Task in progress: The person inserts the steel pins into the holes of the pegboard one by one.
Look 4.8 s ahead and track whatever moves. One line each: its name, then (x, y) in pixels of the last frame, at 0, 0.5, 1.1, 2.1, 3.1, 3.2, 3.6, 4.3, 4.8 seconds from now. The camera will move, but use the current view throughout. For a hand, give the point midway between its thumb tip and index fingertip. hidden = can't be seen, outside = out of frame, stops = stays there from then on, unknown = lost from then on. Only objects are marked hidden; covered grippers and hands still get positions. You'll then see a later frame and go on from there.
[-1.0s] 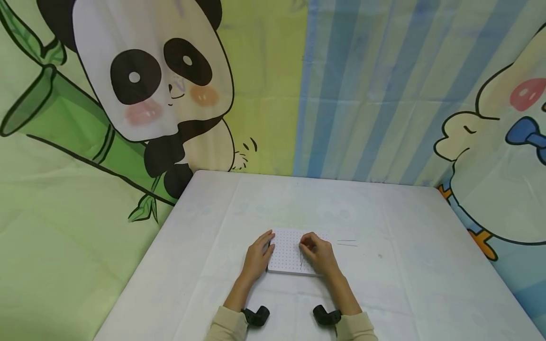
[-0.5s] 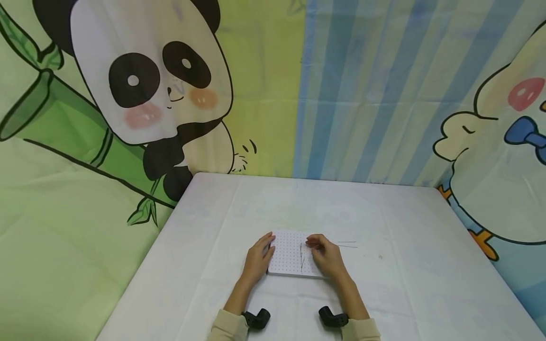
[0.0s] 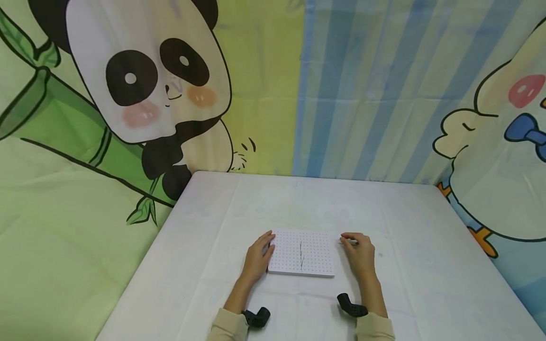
thin steel pin: (346, 244) (346, 244) (345, 244) (307, 239) (300, 244) stops
right hand: (340, 238) (341, 243) (341, 244) (308, 235) (298, 241) (298, 241) (307, 239) (340, 236) (341, 240)

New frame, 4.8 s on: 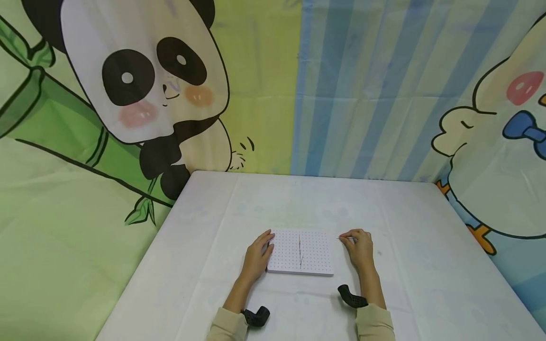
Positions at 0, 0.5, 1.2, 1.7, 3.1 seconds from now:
thin steel pin: (345, 238) (344, 239) (336, 236) (322, 234) hidden
right hand: (340, 238) (339, 239) (333, 233) (322, 230) unknown

